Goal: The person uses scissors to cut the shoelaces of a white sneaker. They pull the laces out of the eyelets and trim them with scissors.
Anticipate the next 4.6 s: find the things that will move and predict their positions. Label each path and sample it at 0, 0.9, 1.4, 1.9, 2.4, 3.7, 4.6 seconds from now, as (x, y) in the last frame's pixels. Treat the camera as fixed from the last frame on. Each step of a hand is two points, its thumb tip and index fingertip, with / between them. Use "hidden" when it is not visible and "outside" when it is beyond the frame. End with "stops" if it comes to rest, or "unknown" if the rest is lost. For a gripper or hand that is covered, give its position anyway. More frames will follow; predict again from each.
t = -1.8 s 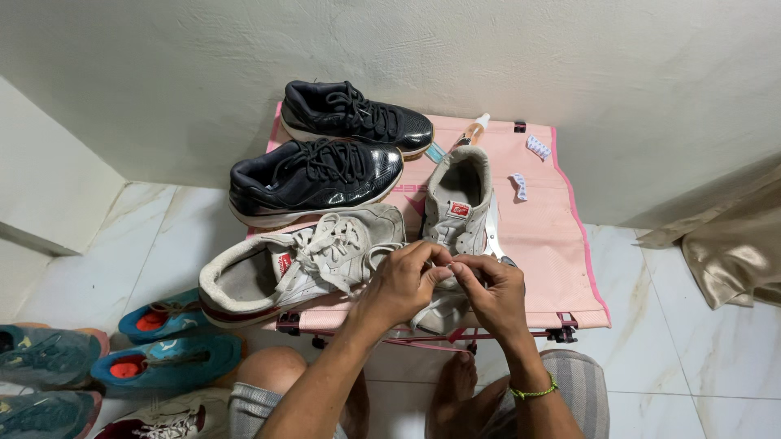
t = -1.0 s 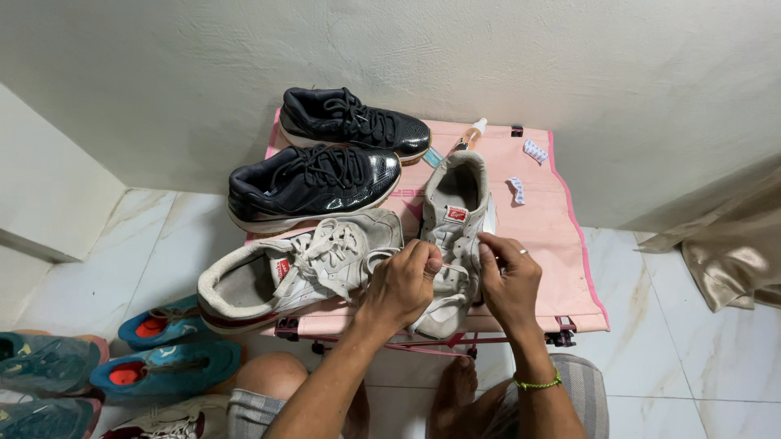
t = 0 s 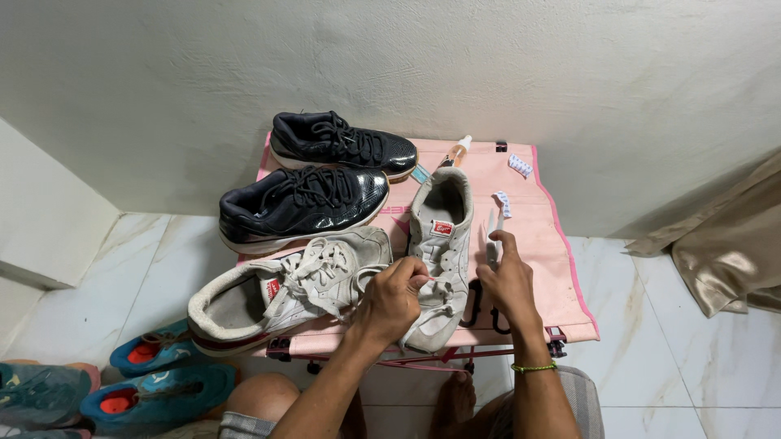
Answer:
black-handled scissors: (492, 265) (491, 284) (500, 294) (502, 298) (512, 300) (506, 301) (475, 289)
left hand: (430, 276)/(424, 280) (428, 270)/(427, 256) (426, 266)/(421, 257) (431, 272)/(433, 265) (437, 274)/(436, 265) (426, 264)/(439, 273) (416, 260)/(418, 262)
right hand: (482, 271)/(492, 239) (489, 303)/(471, 234) (482, 286)/(492, 279) (477, 280)/(492, 278) (487, 282)/(502, 280) (479, 284)/(492, 283) (442, 280)/(444, 272)

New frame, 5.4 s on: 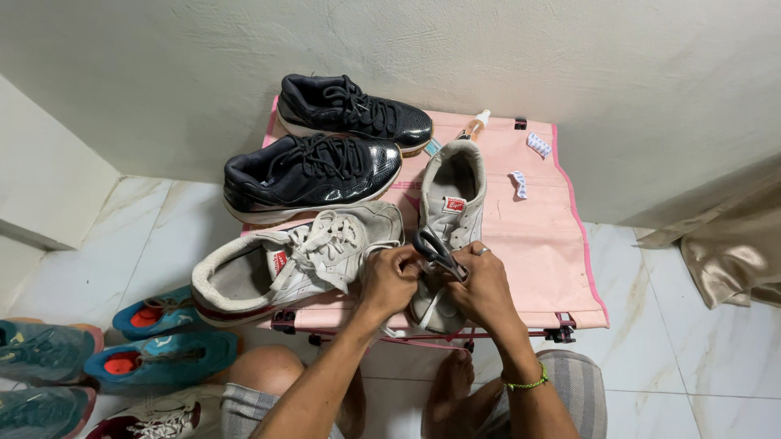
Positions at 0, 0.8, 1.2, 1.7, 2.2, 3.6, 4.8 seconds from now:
black-handled scissors: (454, 268) (457, 266) (457, 266) (534, 271) (512, 259) (505, 257) (497, 254)
white shoelace: (432, 293) (435, 293) (436, 293) (444, 275) stops
left hand: (415, 262)/(429, 262) (414, 266)/(417, 267) (418, 269)/(418, 277) (425, 271)/(425, 269) (430, 271)/(424, 267) (417, 255)/(418, 271) (424, 263)/(437, 262)
right hand: (438, 271)/(443, 270) (448, 273)/(447, 277) (452, 278)/(449, 279) (569, 236)/(515, 250) (473, 259)/(488, 250) (474, 264)/(480, 252) (466, 266)/(471, 254)

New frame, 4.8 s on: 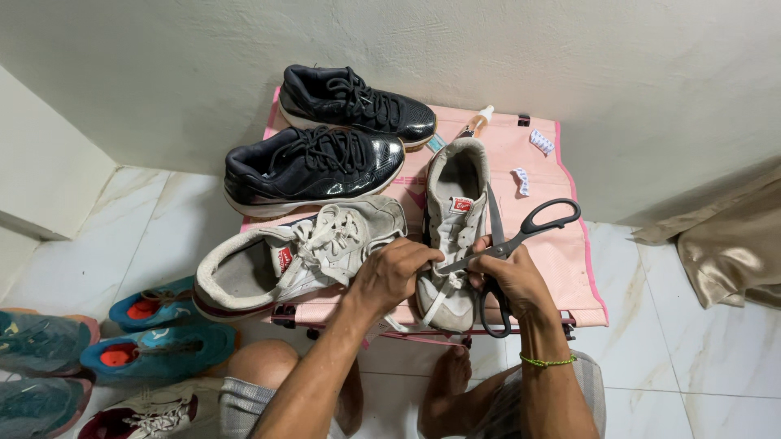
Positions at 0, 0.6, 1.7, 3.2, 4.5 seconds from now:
left hand: (425, 259)/(438, 258) (428, 258)/(443, 265) (436, 277)/(440, 265) (421, 265)/(432, 268) (428, 257)/(437, 262)

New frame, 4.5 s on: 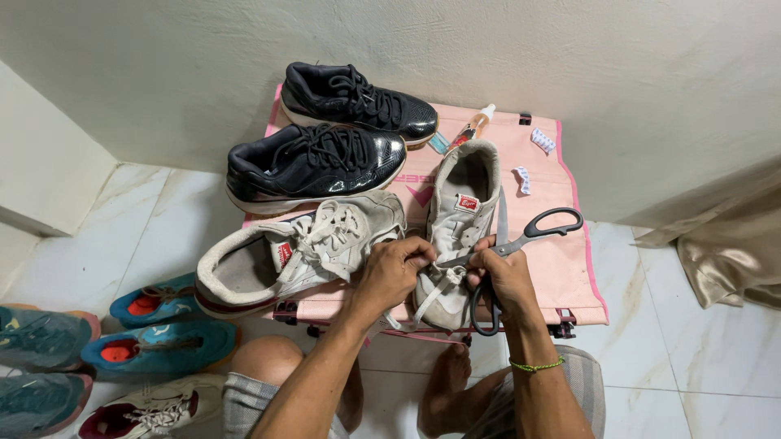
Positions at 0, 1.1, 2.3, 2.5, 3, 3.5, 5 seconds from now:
black-handled scissors: (502, 250) (523, 255) (506, 247) stops
left hand: (429, 255)/(437, 260) (436, 271)/(446, 250) (433, 280)/(447, 261) (430, 281)/(441, 269) (432, 277)/(439, 268) (430, 271)/(425, 269) (425, 257)/(422, 253)
right hand: (471, 258)/(476, 247) (489, 257)/(498, 249) (437, 275)/(444, 247) (440, 262)/(446, 265) (446, 258)/(445, 264) (439, 264)/(445, 259) (434, 280)/(435, 272)

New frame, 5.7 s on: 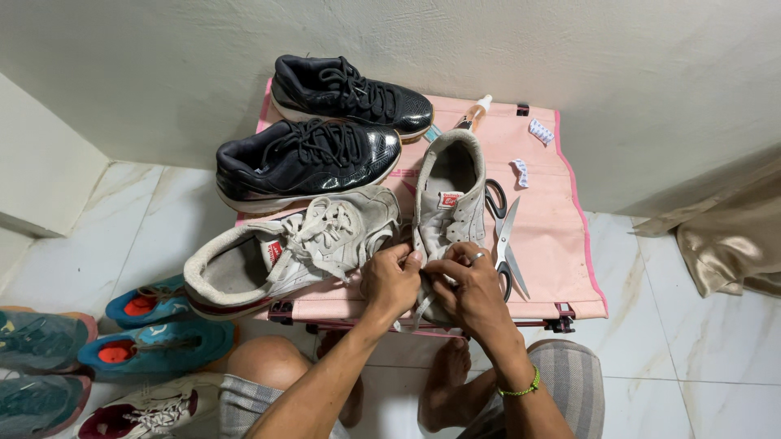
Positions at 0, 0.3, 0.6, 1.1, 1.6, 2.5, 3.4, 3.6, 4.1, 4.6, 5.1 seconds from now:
white shoelace: (425, 272) (425, 272) (427, 272) (437, 258) (432, 251) (430, 254) (430, 251) (430, 251) (429, 249) (440, 244) (443, 237)
left hand: (416, 255)/(418, 248) (418, 257)/(419, 250) (419, 255)/(420, 247) (428, 272)/(429, 237) (424, 271)/(426, 271) (424, 257)/(426, 248) (420, 251)/(424, 255) (425, 252)/(423, 256) (414, 258)/(432, 244) (438, 265)/(437, 245) (427, 273)/(441, 240)
right hand: (436, 276)/(428, 274) (434, 277)/(436, 280) (435, 279)/(438, 280) (438, 269)/(439, 259) (434, 255)/(437, 261) (439, 266)/(436, 251) (425, 263)/(431, 253) (426, 262)/(429, 245) (431, 265)/(425, 259) (435, 275)/(444, 255) (443, 253)/(450, 257)

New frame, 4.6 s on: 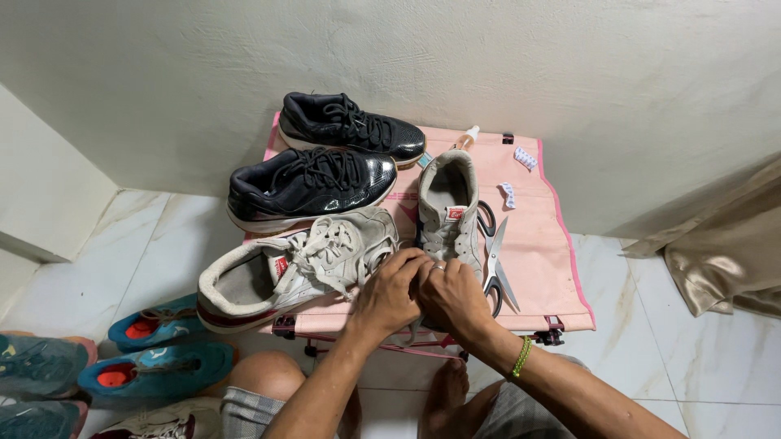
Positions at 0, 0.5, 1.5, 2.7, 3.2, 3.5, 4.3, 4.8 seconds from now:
white shoelace: (433, 261) (436, 255) (443, 277) (426, 274) (428, 271) (429, 266) (437, 261) (455, 265)
left hand: (431, 279)/(431, 261) (422, 288)/(435, 257) (436, 282)/(436, 269) (413, 275)/(415, 279) (426, 264)/(420, 271) (424, 276)/(433, 262) (436, 286)/(438, 264) (438, 278)/(436, 256)
right hand: (430, 291)/(438, 273) (436, 270)/(443, 274) (463, 283)/(465, 275) (423, 285)/(425, 266) (424, 281)/(427, 267) (436, 278)/(433, 271) (445, 265)/(439, 267) (468, 248)/(465, 256)

